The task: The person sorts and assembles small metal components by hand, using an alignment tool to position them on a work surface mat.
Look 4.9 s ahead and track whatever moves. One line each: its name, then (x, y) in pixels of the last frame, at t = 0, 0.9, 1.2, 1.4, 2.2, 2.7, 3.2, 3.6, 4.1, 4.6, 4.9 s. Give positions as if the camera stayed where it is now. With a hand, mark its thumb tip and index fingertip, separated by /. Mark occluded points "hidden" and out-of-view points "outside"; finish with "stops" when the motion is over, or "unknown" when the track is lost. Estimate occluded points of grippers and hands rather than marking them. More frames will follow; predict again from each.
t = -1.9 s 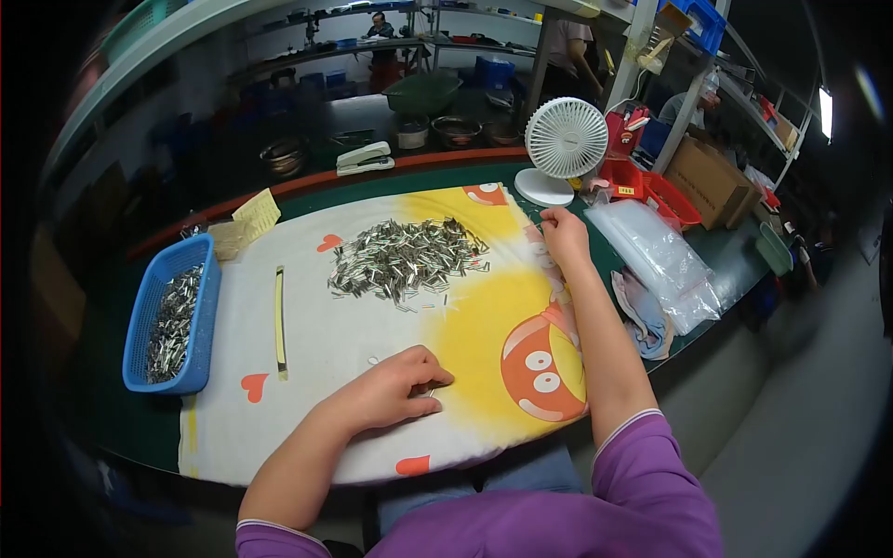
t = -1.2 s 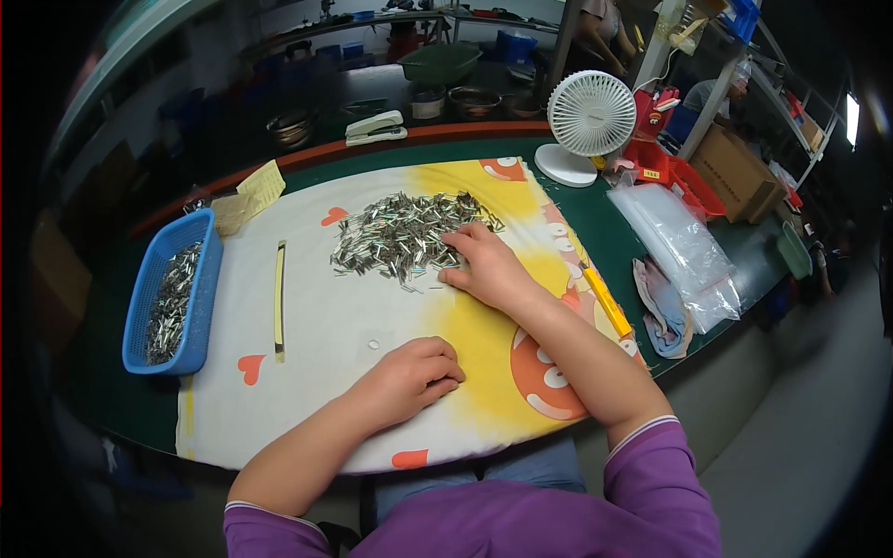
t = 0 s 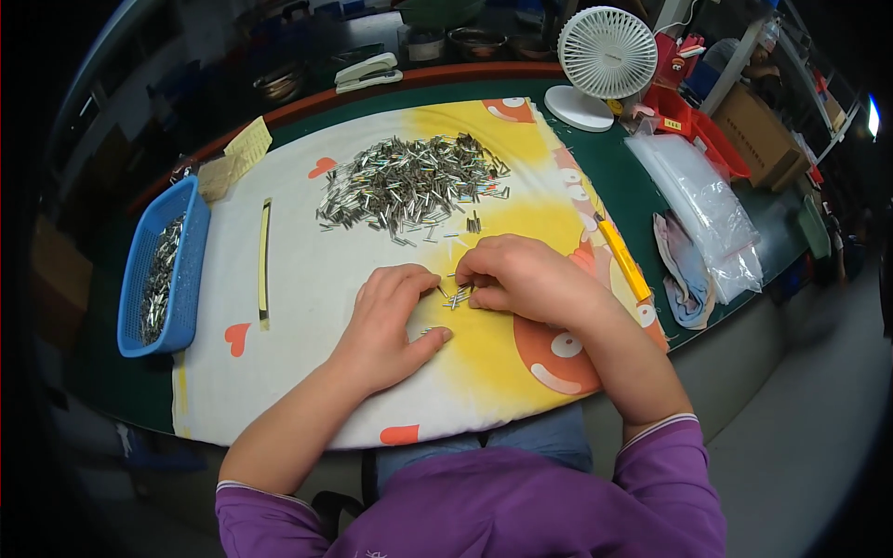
first bunch of small metal pins: (456, 296) (448, 316) (452, 315) (449, 323) (436, 323) (438, 320) (438, 329) (444, 336) (442, 333) (450, 343) (450, 342)
left hand: (437, 330)/(435, 281) (430, 329)/(445, 279) (422, 323)/(429, 271) (420, 319)/(420, 266) (415, 324)/(426, 264) (419, 321)/(430, 264) (407, 321)/(402, 254) (408, 322)/(396, 253) (403, 326)/(399, 258) (412, 338)/(418, 268) (445, 359)/(441, 264)
right hand: (477, 301)/(467, 281) (472, 333)/(469, 320) (464, 321)/(456, 303) (460, 325)/(450, 312) (461, 333)/(454, 321) (452, 290)/(436, 274) (437, 275)/(406, 279) (446, 277)/(424, 308) (448, 263)/(410, 284) (442, 259)/(408, 298) (447, 257)/(407, 291)

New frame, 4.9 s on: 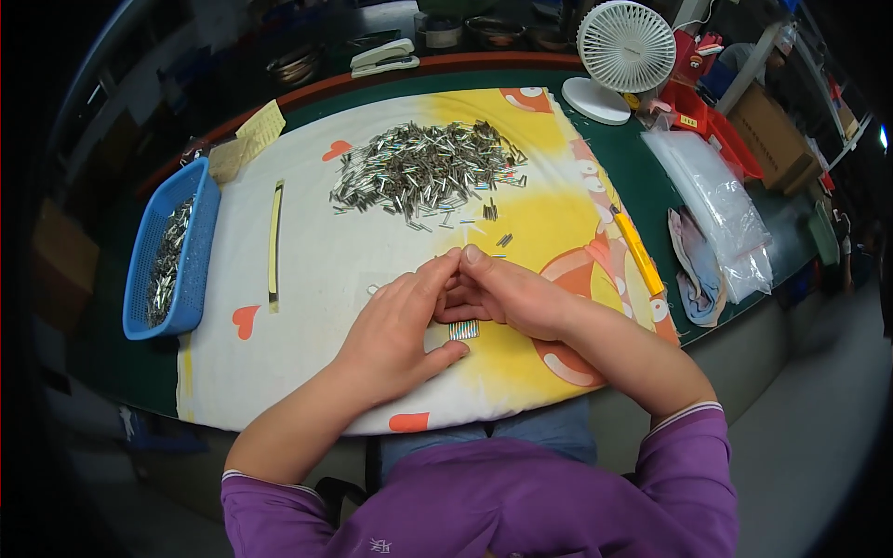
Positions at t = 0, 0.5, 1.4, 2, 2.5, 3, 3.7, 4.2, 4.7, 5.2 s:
second bunch of small metal pins: hidden hidden (500, 269) (496, 275) (496, 260) (453, 272) (450, 269) (438, 285) (434, 332) (443, 333)
left hand: (456, 347)/(456, 250) (436, 311)/(426, 228) (432, 285)/(451, 232) (449, 274)/(466, 231) (452, 276)/(465, 233) (429, 273)/(443, 225) (424, 272)/(426, 224) (412, 278)/(410, 214) (403, 327)/(402, 260) (403, 319)/(410, 257)
right hand: (463, 244)/(420, 278) (502, 224)/(492, 199) (513, 275)/(507, 263) (502, 294)/(505, 273) (500, 266)/(503, 250) (466, 289)/(462, 278) (462, 262)/(452, 237) (456, 231)/(414, 226) (438, 236)/(384, 281) (461, 236)/(399, 279)

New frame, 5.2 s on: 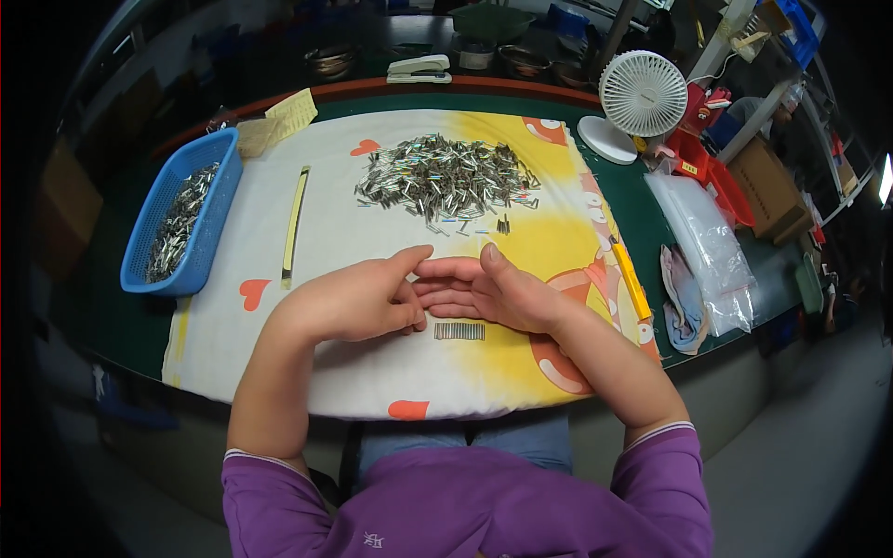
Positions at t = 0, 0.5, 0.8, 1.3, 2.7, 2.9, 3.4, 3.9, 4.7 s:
third bunch of small metal pins: hidden hidden hidden hidden hidden hidden (425, 216) (432, 231) (438, 245)
left hand: (412, 311)/(424, 256) (405, 285)/(419, 256) (397, 293)/(408, 256) (413, 305)/(419, 271) (404, 257)/(409, 233) (403, 249)/(400, 215) (419, 249)/(424, 199) (423, 262)/(432, 208) (417, 260)/(432, 205)
right hand: (480, 241)/(413, 275) (491, 287)/(429, 314) (510, 234)/(450, 265) (485, 252)/(410, 260) (482, 250)/(482, 228) (453, 249)/(455, 215) (438, 224)/(436, 215) (441, 247)/(435, 237) (455, 244)/(450, 232)

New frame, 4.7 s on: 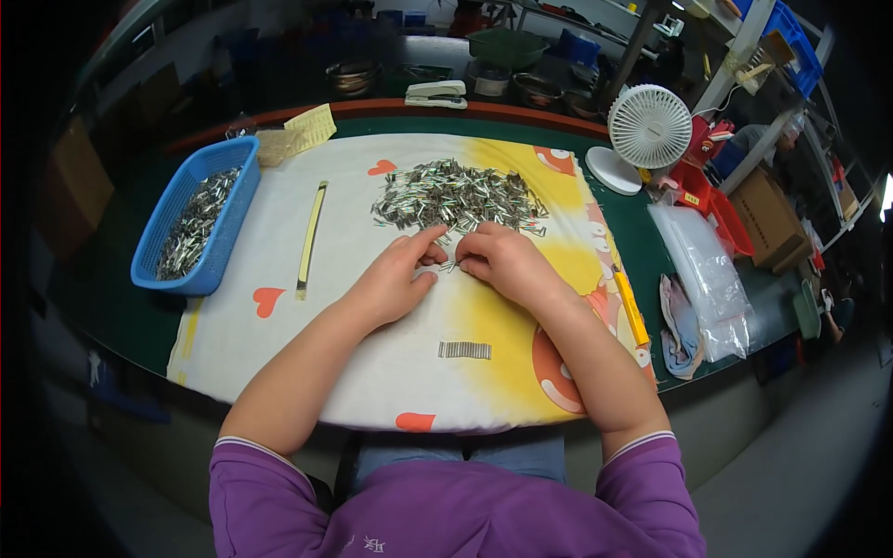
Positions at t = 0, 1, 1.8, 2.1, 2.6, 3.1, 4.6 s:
third bunch of small metal pins: (449, 266) (446, 276) (430, 348) (428, 350) (433, 345) stops
left hand: (428, 280)/(446, 228) (431, 274)/(439, 230) (424, 273)/(436, 237) (411, 279)/(418, 253) (419, 355)/(385, 340) (424, 351)/(395, 338) (409, 363)/(400, 353)
right hand: (466, 267)/(462, 255) (457, 278)/(455, 268) (437, 345)/(429, 339) (433, 309)/(421, 310) (431, 286)/(407, 299) (423, 294)/(402, 298) (443, 272)/(393, 290)

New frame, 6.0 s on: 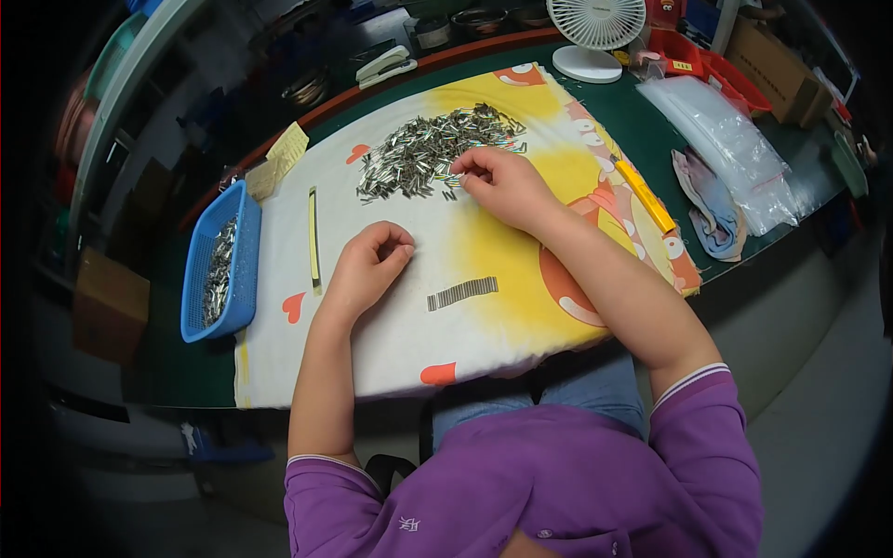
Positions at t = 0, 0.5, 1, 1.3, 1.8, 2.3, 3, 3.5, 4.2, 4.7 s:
single small metal pin: (430, 303) (425, 302) (420, 300) (412, 297) (397, 290) (383, 284) hidden hidden hidden (397, 296)
left hand: (408, 250)/(405, 247) (419, 303)/(414, 286) (420, 314)/(416, 299) (418, 309)/(416, 300) (417, 301)/(415, 298) (372, 276)/(373, 277) (364, 276)/(359, 273) (361, 278)/(355, 275) (369, 280)/(361, 278) (391, 291)/(372, 295)

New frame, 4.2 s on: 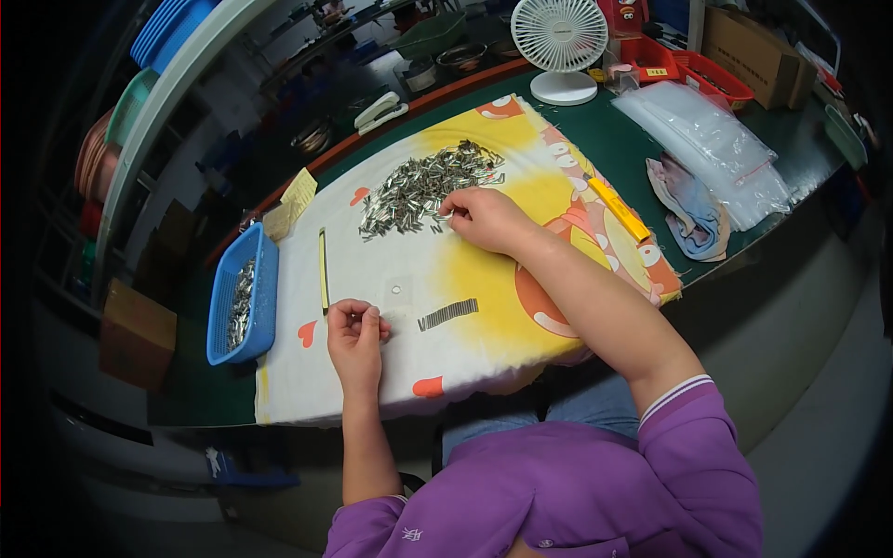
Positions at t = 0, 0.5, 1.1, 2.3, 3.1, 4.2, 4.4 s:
yellow utility knife: (617, 206) (617, 206) (617, 206) (616, 205) (537, 353) (481, 361) (478, 361)
single small metal pin: hidden (397, 321) (410, 325) (458, 349) stops
left hand: (372, 308)/(365, 306) (390, 316)/(373, 319) (408, 323)/(388, 324) (449, 352)/(445, 349) (450, 357)/(442, 359) stops
right hand: (452, 219)/(445, 212) (456, 219)/(448, 210) (462, 214)/(453, 203) (628, 231)/(634, 210) (558, 385)/(548, 343) (517, 408)/(492, 365) (517, 409)/(490, 369)

